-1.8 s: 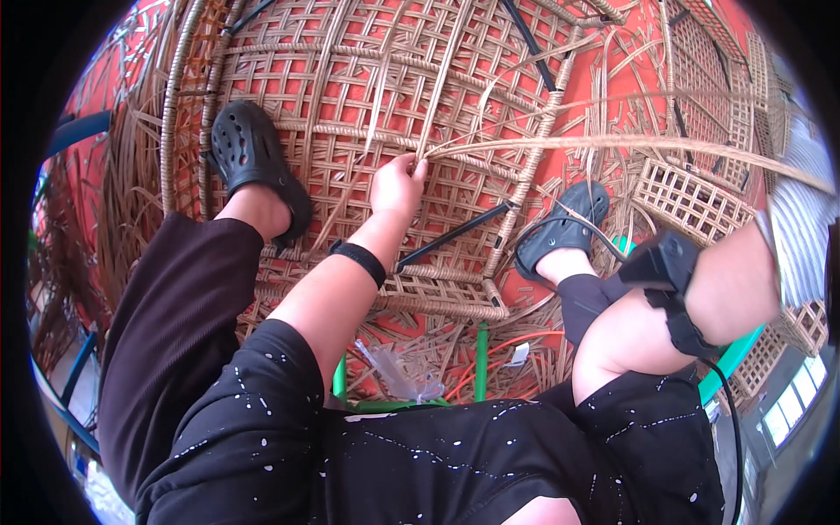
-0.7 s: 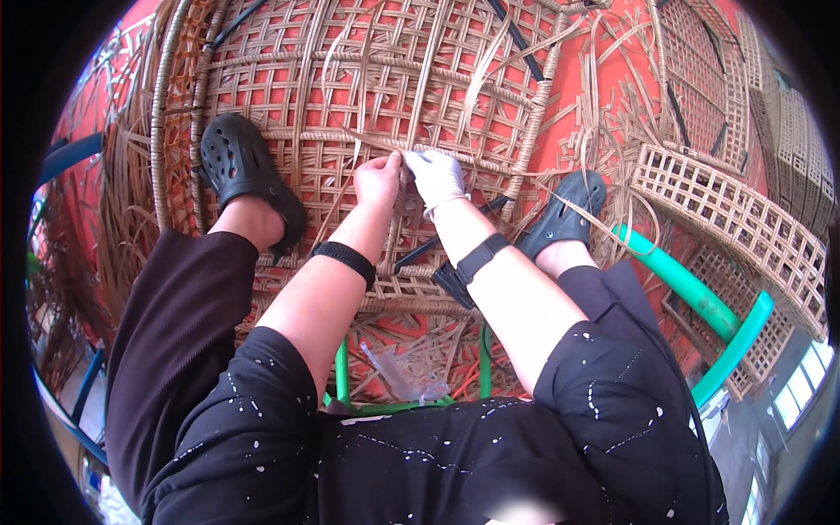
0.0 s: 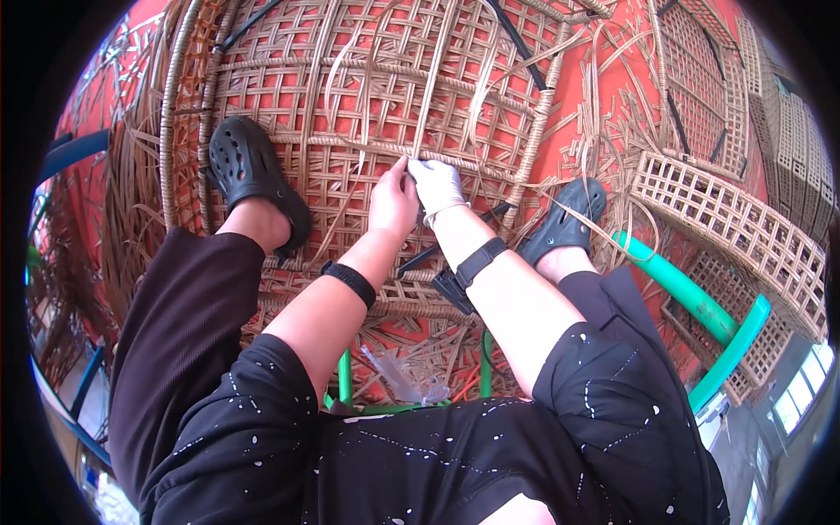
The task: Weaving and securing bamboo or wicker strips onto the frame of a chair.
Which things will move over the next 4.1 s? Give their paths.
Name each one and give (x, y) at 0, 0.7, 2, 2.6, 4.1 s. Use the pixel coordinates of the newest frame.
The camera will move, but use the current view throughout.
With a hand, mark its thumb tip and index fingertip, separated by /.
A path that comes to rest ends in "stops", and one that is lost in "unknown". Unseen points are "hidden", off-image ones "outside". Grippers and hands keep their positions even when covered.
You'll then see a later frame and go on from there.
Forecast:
long tan wicker binding strip: (367, 146) (414, 172) (420, 124) (382, 103) (390, 134)
left hand: (409, 177)/(404, 160) (417, 172)/(423, 166) (421, 143)/(412, 139) (410, 145)/(403, 143) (383, 121)/(377, 118)
right hand: (409, 161)/(408, 169) (427, 162)/(424, 168) outside (408, 130)/(412, 124) (403, 130)/(401, 138)

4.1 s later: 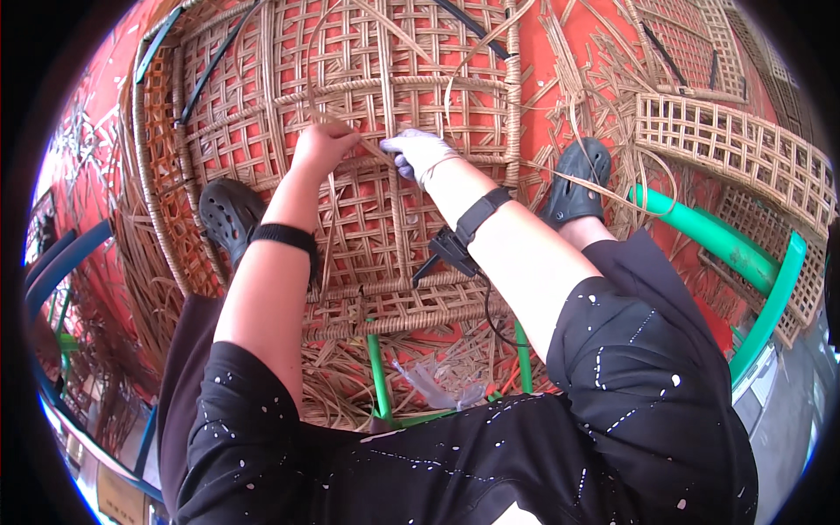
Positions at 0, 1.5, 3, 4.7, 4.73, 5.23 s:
long tan wicker binding strip: (370, 147) (397, 173) (511, 493) (366, 109) (377, 105) (368, 129)
left hand: (359, 137)/(353, 135) (393, 180)/(387, 148) unknown
right hand: (382, 140)/(383, 148) (407, 184)/(415, 201) (532, 501)/(536, 469) outside (504, 31)/(537, 5) (416, 163)/(421, 166)

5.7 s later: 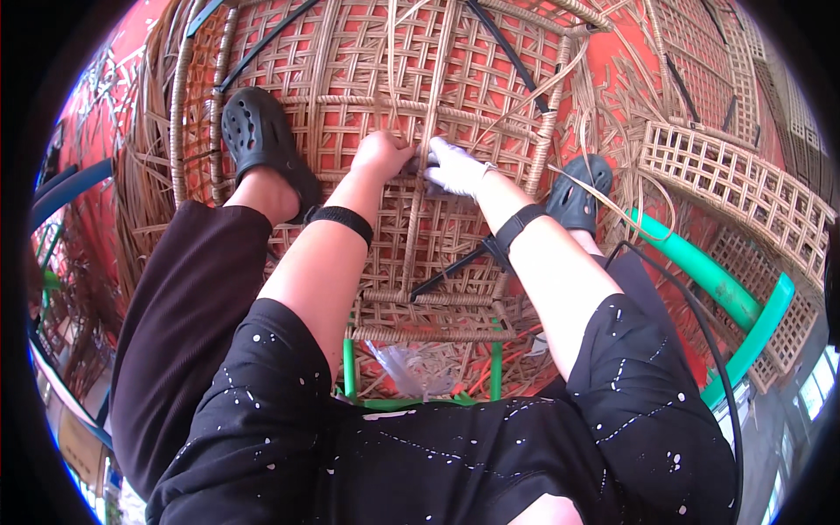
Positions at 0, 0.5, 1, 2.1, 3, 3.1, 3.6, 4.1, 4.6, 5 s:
long tan wicker binding strip: (394, 105) (441, 160) (510, 106) (390, 106) (461, 126) (474, 97) (384, 117) (388, 114) (491, 87) (375, 109)
left hand: (413, 150)/(401, 156) (427, 167)/(421, 159) (430, 165)/(419, 166) (416, 155)/(410, 164) (431, 169)/(422, 161) (431, 165)/(415, 162) (423, 146)/(424, 164) (420, 149)/(421, 161) (434, 154)/(421, 152) (423, 144)/(418, 153)
right hand: (423, 172)/(420, 158) (449, 146)/(459, 134) unknown

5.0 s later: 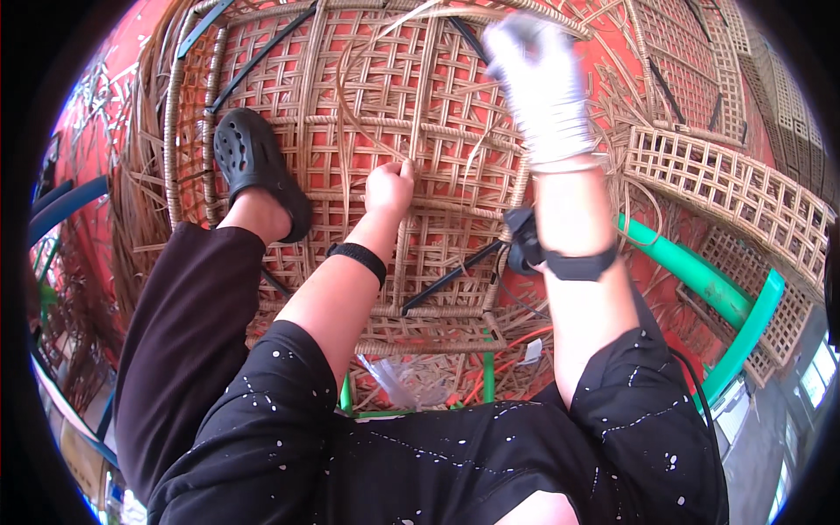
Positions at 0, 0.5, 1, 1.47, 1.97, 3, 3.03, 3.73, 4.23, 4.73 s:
long tan wicker binding strip: (361, 129) (369, 127) (457, 93) (373, 132) (346, 155) (482, 109) (507, 113) (366, 127) (376, 129) (369, 133)
left hand: (408, 162)/(404, 171) (404, 160)/(404, 173) (415, 166)/(400, 165) (402, 155)/(403, 163) (409, 155)/(409, 164) (425, 150)/(416, 152) (420, 149)/(413, 153) (406, 144)/(406, 156) (407, 149)/(409, 145) (415, 151)/(422, 148)
right hand: (487, 34)/(497, 33) (403, 146)/(416, 147) outside (437, 111)/(444, 112) (409, 140)/(422, 140) (729, 22)/outside (714, 6)/outside (410, 150)/(417, 154) (413, 150)/(420, 156) (424, 156)/(427, 149)

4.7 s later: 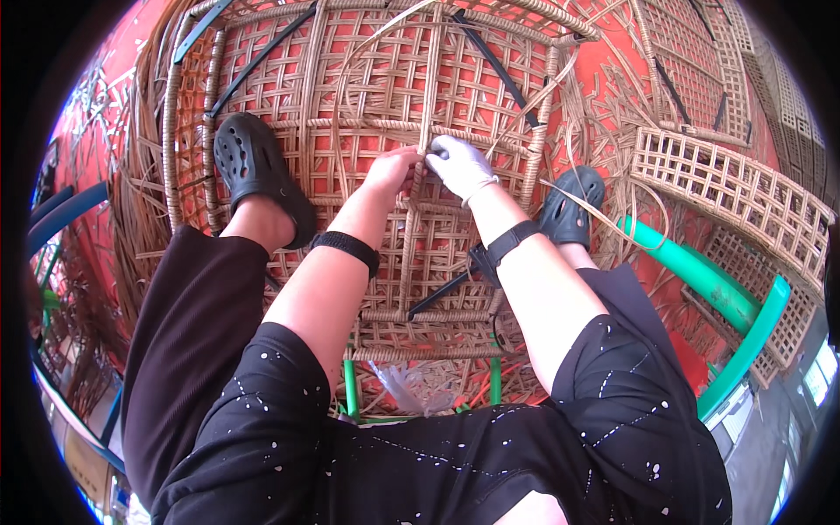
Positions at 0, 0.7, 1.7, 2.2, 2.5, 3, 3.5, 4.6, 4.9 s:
long tan wicker binding strip: (374, 134) (545, 42) (335, 196) (339, 174) (342, 170) (449, 129) (460, 62) (364, 111) (305, 159)
left hand: (422, 153)/(429, 149) (431, 146)/(420, 147) (417, 149)/(416, 135) (417, 141)/(426, 144) (417, 140)/(425, 149) (429, 149)/(417, 145) (428, 139)/(415, 139) (417, 142)/(412, 140) (422, 146)/(419, 138)

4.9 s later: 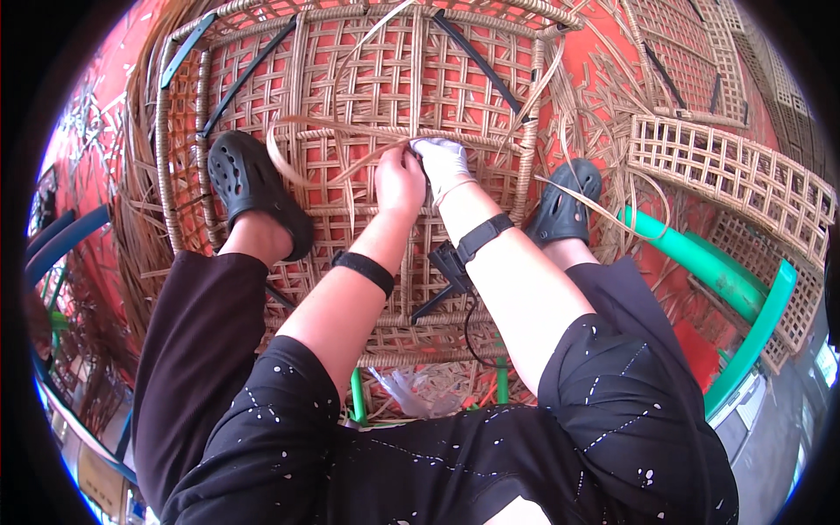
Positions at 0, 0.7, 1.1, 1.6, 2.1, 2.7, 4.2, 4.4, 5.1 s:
long tan wicker binding strip: (295, 173) (331, 157) (335, 153) (465, 60) (383, 85) (444, 85) (384, 107) (374, 101) (433, 122)
left hand: (409, 151)/(406, 143) (411, 143)/(416, 144) (412, 145)/(417, 146) (423, 141)/(409, 132) (394, 133)/(391, 142) (387, 129)/(393, 137) (395, 127)/(385, 122) (391, 123)/(379, 117) (415, 128)/(402, 123)
right hand: (411, 140)/(405, 146) (425, 150)/(428, 139) (422, 145)/(420, 152) outside (516, 53)/(512, 72) (406, 136)/(405, 140) (400, 135)/(399, 141) (405, 133)/(402, 141) (408, 132)/(408, 142)

